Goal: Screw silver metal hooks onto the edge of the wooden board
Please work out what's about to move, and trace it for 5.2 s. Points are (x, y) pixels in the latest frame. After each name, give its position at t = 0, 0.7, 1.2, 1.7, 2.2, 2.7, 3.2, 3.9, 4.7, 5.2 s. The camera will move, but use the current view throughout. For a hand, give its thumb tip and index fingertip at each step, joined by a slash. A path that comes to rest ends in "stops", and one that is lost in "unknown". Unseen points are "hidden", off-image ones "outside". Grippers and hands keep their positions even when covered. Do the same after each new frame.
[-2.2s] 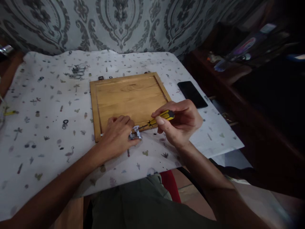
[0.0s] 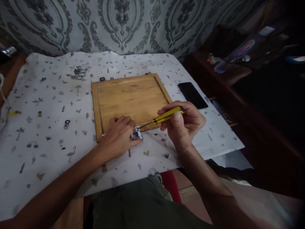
yellow and black screwdriver: (163, 118) (158, 120) (154, 125) (154, 125) (154, 124) (162, 117) (159, 118) (152, 120) (155, 122) (159, 120)
right hand: (172, 114)/(165, 108) (159, 119)/(156, 114) (150, 132)/(144, 119) (142, 131)/(149, 126) (148, 130)/(147, 117) (165, 114)/(163, 110) (157, 117)/(157, 112) (147, 127)/(147, 121) (151, 126)/(152, 117) (157, 121)/(161, 116)

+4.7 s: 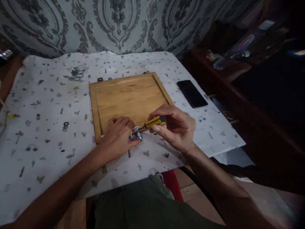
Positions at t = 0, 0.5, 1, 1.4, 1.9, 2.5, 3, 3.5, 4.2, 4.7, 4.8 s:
yellow and black screwdriver: (153, 123) (157, 121) (154, 123) (151, 124) (151, 121) (161, 120) (155, 121) (154, 121) stops
right hand: (149, 127)/(150, 117) (156, 121)/(159, 116) (150, 128)/(152, 121) (143, 127)/(146, 123) (142, 125)/(147, 120) (159, 121)/(156, 118) (150, 123)/(149, 121) (148, 127)/(146, 116) (141, 126)/(149, 125) (144, 131)/(142, 121) (146, 132)/(142, 124)

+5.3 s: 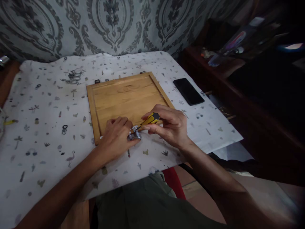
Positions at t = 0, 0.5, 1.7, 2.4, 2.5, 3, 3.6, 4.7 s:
yellow and black screwdriver: (148, 121) (155, 120) (149, 116) stops
right hand: (140, 127)/(143, 124) (148, 122)/(149, 119) (145, 114)/(145, 115) (143, 123)/(139, 114) (143, 124)/(141, 119) (144, 122)/(138, 113) (144, 124)/(140, 112) (146, 120)/(142, 112)

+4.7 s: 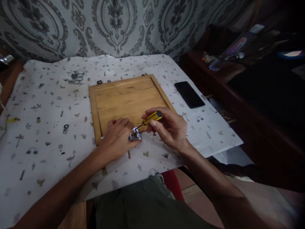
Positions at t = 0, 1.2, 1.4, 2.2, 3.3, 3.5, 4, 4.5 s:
yellow and black screwdriver: (149, 119) (147, 120) (147, 120) (157, 114) (150, 118) stops
right hand: (148, 121)/(144, 114) (138, 126)/(150, 122) (138, 126)/(151, 121) (158, 111)/(162, 111) (147, 117)/(150, 115) (146, 118)/(146, 115) (144, 120)/(144, 116) (144, 120)/(144, 115)

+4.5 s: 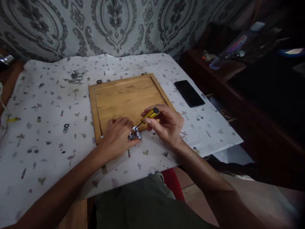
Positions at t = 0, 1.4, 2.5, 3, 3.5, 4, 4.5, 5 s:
yellow and black screwdriver: (147, 117) (153, 116) (148, 117) (146, 118) (146, 118) (145, 119) (151, 115) (148, 118)
right hand: (143, 118)/(144, 114) (153, 113)/(152, 110) (146, 117)/(146, 113) (136, 117)/(151, 119) (141, 125)/(142, 123) (137, 124)/(142, 123) (146, 116)/(147, 116) (142, 120)/(144, 120)

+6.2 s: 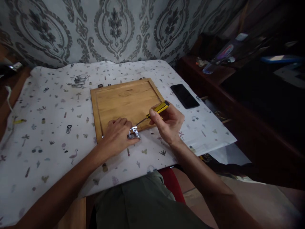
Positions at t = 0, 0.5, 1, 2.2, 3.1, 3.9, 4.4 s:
yellow and black screwdriver: (152, 113) (163, 108) (168, 106) hidden (171, 106) (176, 106) (181, 106)
silver metal hook: hidden hidden hidden hidden hidden (68, 85) (122, 107)
left hand: (137, 138)/(131, 132) (153, 187)/(156, 179) outside (84, 102)/(81, 97) (75, 88)/(70, 83) (73, 85)/(67, 81) (115, 108)/(111, 111)
right hand: (148, 110)/(153, 115) (167, 94)/(163, 103) (168, 90)/(162, 99) unknown

